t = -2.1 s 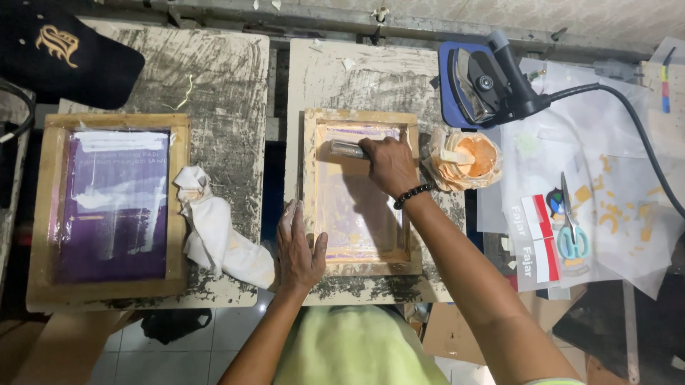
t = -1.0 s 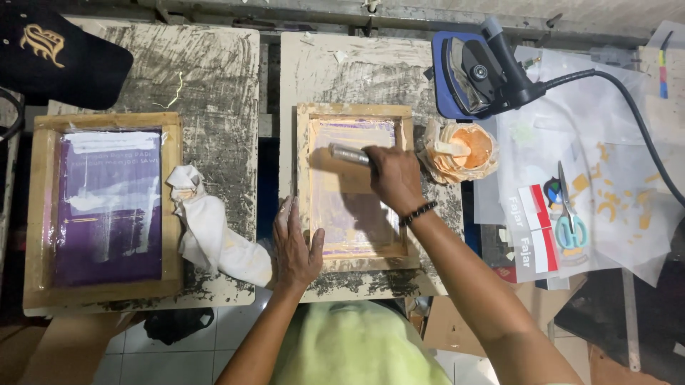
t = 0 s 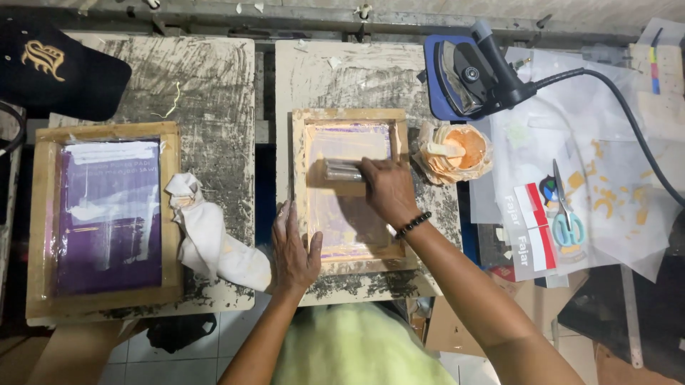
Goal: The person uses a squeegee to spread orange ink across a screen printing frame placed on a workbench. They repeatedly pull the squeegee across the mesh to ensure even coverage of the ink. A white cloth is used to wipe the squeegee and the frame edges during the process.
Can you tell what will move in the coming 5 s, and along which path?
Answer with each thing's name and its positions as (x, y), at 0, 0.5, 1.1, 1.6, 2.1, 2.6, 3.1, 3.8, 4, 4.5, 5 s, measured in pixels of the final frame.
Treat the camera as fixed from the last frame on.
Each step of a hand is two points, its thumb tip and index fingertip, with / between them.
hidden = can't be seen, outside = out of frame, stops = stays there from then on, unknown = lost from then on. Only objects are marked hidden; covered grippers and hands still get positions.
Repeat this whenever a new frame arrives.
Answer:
squeegee with gray metal handle: (354, 171) (357, 183) (348, 151) (352, 165) (355, 151) (349, 198) (345, 136) (353, 205) (351, 167) (352, 147) (351, 206)
right hand: (366, 181)/(362, 180) (371, 191)/(367, 188) (359, 161)/(360, 157) (356, 172)/(353, 168) (362, 161)/(362, 160) (359, 201)/(357, 199) (355, 148)/(352, 142) (363, 208)/(362, 205) (356, 172)/(350, 167) (363, 155)/(363, 151) (363, 208)/(360, 209)

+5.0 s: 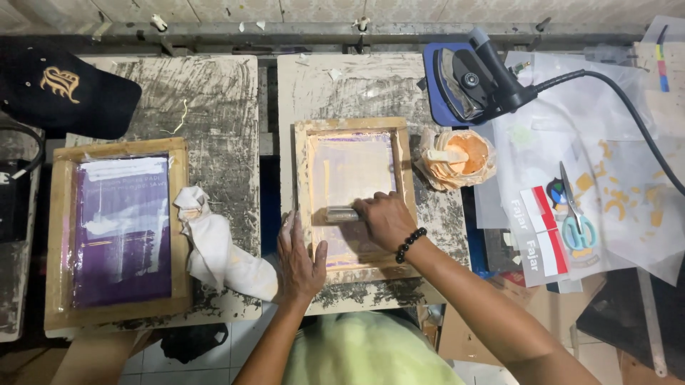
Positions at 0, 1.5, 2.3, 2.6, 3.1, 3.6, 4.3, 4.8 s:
squeegee with gray metal handle: (355, 214) (357, 212) (349, 148) (347, 174) (358, 174) (356, 151) (356, 225) (353, 200)
right hand: (366, 216)/(364, 217) (366, 214)/(361, 210) (370, 153)/(356, 150) (365, 173)/(353, 170) (364, 182)/(355, 174) (367, 161)/(365, 159) (369, 231)/(369, 228) (358, 204)/(350, 199)

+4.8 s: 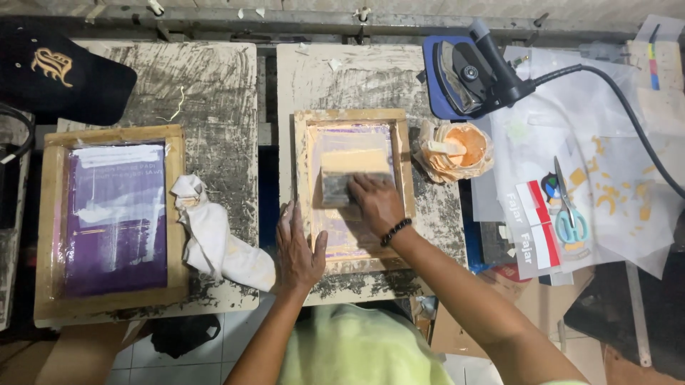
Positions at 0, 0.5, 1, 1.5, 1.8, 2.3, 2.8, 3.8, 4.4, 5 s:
squeegee with gray metal handle: (352, 187) (354, 135) (358, 204) (355, 191) (358, 149) (339, 164) (364, 180) (353, 166) (354, 168) (347, 142)
right hand: (358, 192)/(350, 186) (364, 147)/(362, 138) (370, 215)/(371, 209) (360, 196)/(356, 192) (375, 154)/(364, 154) (347, 174)/(349, 166) (366, 191)/(367, 184) (360, 179)/(362, 173) (355, 172)/(351, 170) (351, 146)/(349, 140)

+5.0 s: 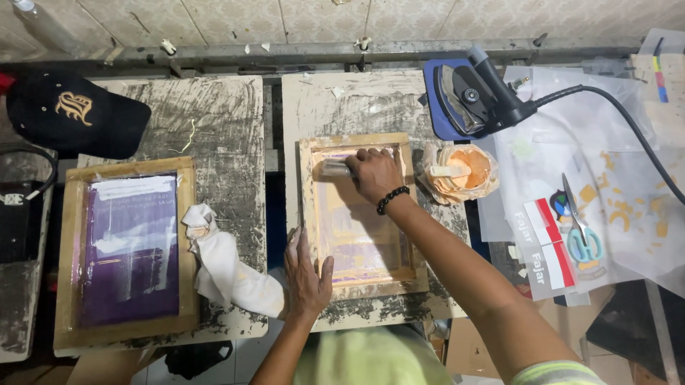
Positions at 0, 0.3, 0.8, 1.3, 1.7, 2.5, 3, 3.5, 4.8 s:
squeegee with gray metal handle: (350, 168) (347, 214) (358, 189) (358, 164) (359, 212) (361, 219) (349, 185) (362, 213) (366, 219)
left hand: (328, 258)/(304, 230) (330, 257)/(306, 230) (329, 257)/(306, 230) (329, 258)/(306, 230) (328, 256)/(304, 229) (328, 257)/(306, 229) (329, 257)/(306, 229) (326, 262)/(306, 231) (317, 254)/(315, 240)
right hand: (354, 172)/(351, 167) (351, 220)/(352, 217) (358, 199)/(353, 187) (365, 175)/(366, 168) (365, 222)/(367, 213) (365, 222)/(363, 219) (352, 189)/(350, 189) (364, 218)/(363, 214) (377, 227)/(376, 223)

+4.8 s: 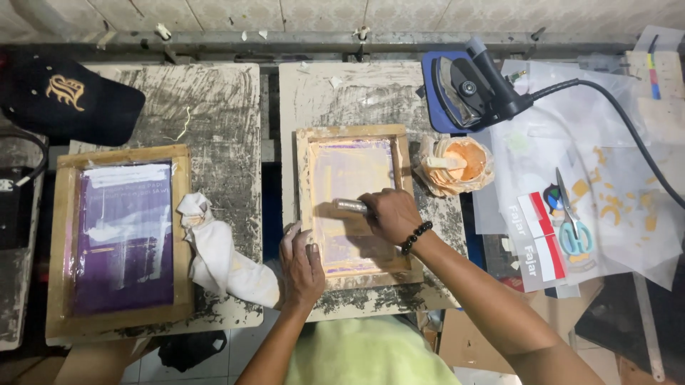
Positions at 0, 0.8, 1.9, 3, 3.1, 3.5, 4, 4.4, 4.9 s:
squeegee with gray metal handle: (362, 207) (346, 153) (353, 205) (352, 158) (355, 169) (359, 219) (357, 180) (357, 187) (356, 197)
right hand: (372, 216)/(372, 212) (352, 155)/(348, 154) (353, 209)/(345, 201) (362, 162)/(357, 162) (365, 173)/(360, 175) (367, 220)/(365, 223) (359, 187)/(352, 175) (368, 194)/(362, 193) (366, 206)/(364, 208)

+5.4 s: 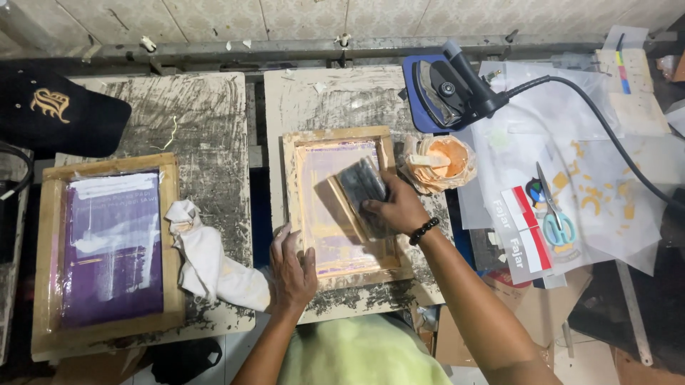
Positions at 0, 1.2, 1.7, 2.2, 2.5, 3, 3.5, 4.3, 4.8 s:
squeegee with gray metal handle: (362, 198) (382, 230) (390, 232) (423, 243) (426, 244) (409, 237) (398, 237) (402, 251) (400, 258)
left hand: (310, 247)/(302, 231) (311, 255)/(354, 233) (311, 229)/(350, 205) (354, 235)/(363, 205) (344, 239)/(352, 201) (327, 237)/(333, 227) (324, 265)/(342, 242) (328, 285)/(366, 261) (316, 259)/(346, 251)
right hand: (362, 208)/(365, 186) (388, 221)/(386, 220) (400, 225)/(399, 222) (430, 236)/(425, 228) (431, 236)/(426, 227) (414, 232)/(410, 224) (398, 252)/(409, 238) (406, 269)/(413, 253) (397, 268)/(414, 264)

